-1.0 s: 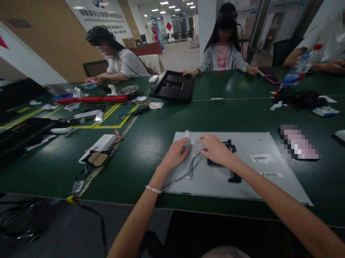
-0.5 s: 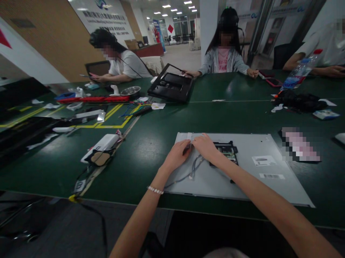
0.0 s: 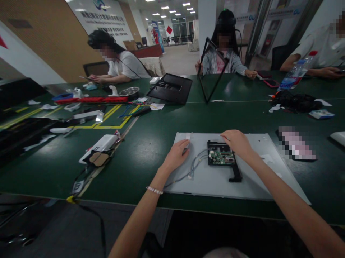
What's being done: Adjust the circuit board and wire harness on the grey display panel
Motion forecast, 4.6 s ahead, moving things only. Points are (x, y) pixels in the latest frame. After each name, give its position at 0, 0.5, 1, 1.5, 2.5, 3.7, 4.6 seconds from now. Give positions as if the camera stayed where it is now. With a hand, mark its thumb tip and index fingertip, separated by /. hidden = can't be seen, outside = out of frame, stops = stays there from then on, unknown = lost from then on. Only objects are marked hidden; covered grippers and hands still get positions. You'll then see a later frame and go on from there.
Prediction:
grey wire harness: (192, 167) (192, 167) (192, 167) (192, 167) (200, 156) (193, 167) (200, 154)
long white tape strip: (188, 138) (188, 138) (188, 138) (188, 138) (196, 158) stops
left hand: (188, 149)/(192, 143) (188, 149)/(191, 142) (188, 149)/(192, 142) (184, 147)/(188, 146) (199, 169)/(203, 166) (190, 172)/(193, 163) (195, 174)/(199, 163)
right hand: (223, 137)/(219, 137) (226, 143)/(222, 143) (227, 143)/(222, 143) (230, 140)/(224, 140) (208, 167)/(200, 163) (206, 165)/(201, 165) (203, 171)/(200, 172)

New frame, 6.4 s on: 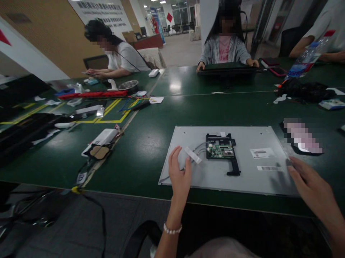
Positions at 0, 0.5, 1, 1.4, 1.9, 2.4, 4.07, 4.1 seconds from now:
grey display panel: (228, 157) (214, 156) (189, 152) (178, 148) (167, 147) stops
circuit board in black bracket: (220, 148) (220, 148) (220, 148) (220, 148) (220, 148) (159, 137) (153, 129) (153, 129)
left hand: (187, 158)/(182, 148) (185, 162)/(187, 155) (184, 161)/(184, 152) (183, 162)/(185, 154) (184, 163)/(187, 157) (171, 148)/(167, 137) unknown
right hand: (291, 171)/(290, 159) (256, 176)/(257, 162) (220, 186)/(218, 166) (207, 183)/(204, 163) (189, 179)/(188, 159) (188, 177)/(188, 160) unknown

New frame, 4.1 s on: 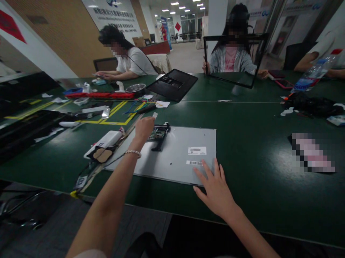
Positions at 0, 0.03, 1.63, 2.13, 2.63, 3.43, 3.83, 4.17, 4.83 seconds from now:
grey display panel: (170, 152) (170, 152) (191, 162) (211, 164) (225, 166) (231, 166) stops
circuit board in black bracket: (158, 133) (158, 133) (158, 133) (158, 133) (158, 133) (158, 133) (206, 143) (214, 147) (227, 159)

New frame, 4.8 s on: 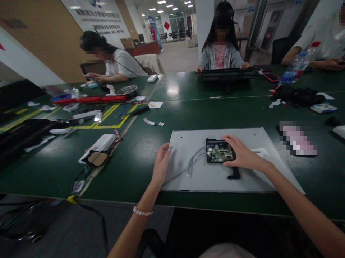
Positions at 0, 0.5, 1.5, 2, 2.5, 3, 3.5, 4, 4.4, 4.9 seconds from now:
long white tape strip: (149, 122) (149, 122) (146, 118) (154, 122) (172, 127) (195, 132) (196, 140) (196, 141) (195, 139) (194, 136)
short white tape piece: (161, 124) (161, 124) (161, 124) (161, 124) (178, 130) (199, 138) (200, 140) (200, 140) (200, 136) (226, 137)
left hand: (170, 150)/(170, 145) (174, 151)/(173, 144) (152, 122)/(153, 121) (164, 125)/(161, 127) (164, 124)/(165, 126) (199, 142)/(199, 144) (196, 132)/(200, 128) (194, 134)/(199, 128) (196, 135)/(201, 131) (214, 161)/(215, 137)
right hand: (225, 162)/(222, 137) (228, 151)/(226, 131) (230, 142)/(227, 133) (229, 143)/(226, 134) (229, 143)/(226, 135) (230, 144)/(226, 135) (231, 143)/(227, 135) (207, 142)/(203, 139) (203, 141)/(201, 137) (231, 136)/(227, 135)

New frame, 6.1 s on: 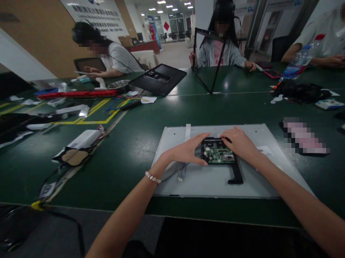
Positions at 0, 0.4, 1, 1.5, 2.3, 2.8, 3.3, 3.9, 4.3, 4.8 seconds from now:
long white tape strip: (188, 132) (188, 132) (188, 132) (189, 135) (191, 157) (192, 157) (192, 158) (192, 161) stops
left hand: (206, 166)/(212, 134) (205, 166)/(211, 133) (187, 133)/(189, 123) (186, 128)/(188, 129) (190, 148)/(190, 147) (190, 149)/(190, 148) (187, 152)/(189, 149) (190, 157)/(193, 158) (189, 158)/(190, 157) (190, 158)/(189, 156)
right hand: (224, 138)/(219, 140) (223, 138)/(219, 140) (225, 136)/(221, 137) (226, 135)/(221, 136) (205, 171)/(196, 164) (200, 169)/(196, 170) (200, 166)/(196, 169) (199, 168)/(195, 170) (196, 181)/(192, 172) (195, 187)/(194, 180)

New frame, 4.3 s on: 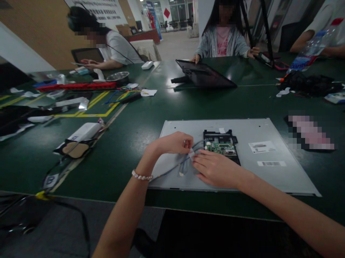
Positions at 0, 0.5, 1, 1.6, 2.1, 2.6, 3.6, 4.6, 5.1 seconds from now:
grey display panel: (224, 152) (224, 152) (224, 152) (224, 152) (224, 152) (220, 151) (173, 146) (152, 140) (151, 140)
long white tape strip: (192, 156) (193, 157) (192, 158) (192, 158) (192, 158) (114, 139) stops
left hand: (189, 152)/(190, 152) (190, 152)/(189, 150) (189, 151)/(188, 150) (189, 151)/(187, 150) (193, 149)/(194, 148) (250, 184)/(257, 173) (247, 189)/(246, 164) (232, 188)/(232, 170) (172, 149)/(171, 135)
right hand: (196, 176)/(192, 167) (194, 181)/(193, 174) (195, 183)/(192, 179) (200, 174)/(197, 175) (290, 157)/(284, 146) (294, 161)/(288, 148) (220, 178)/(209, 162) (183, 174)/(179, 153) (179, 172)/(177, 152)

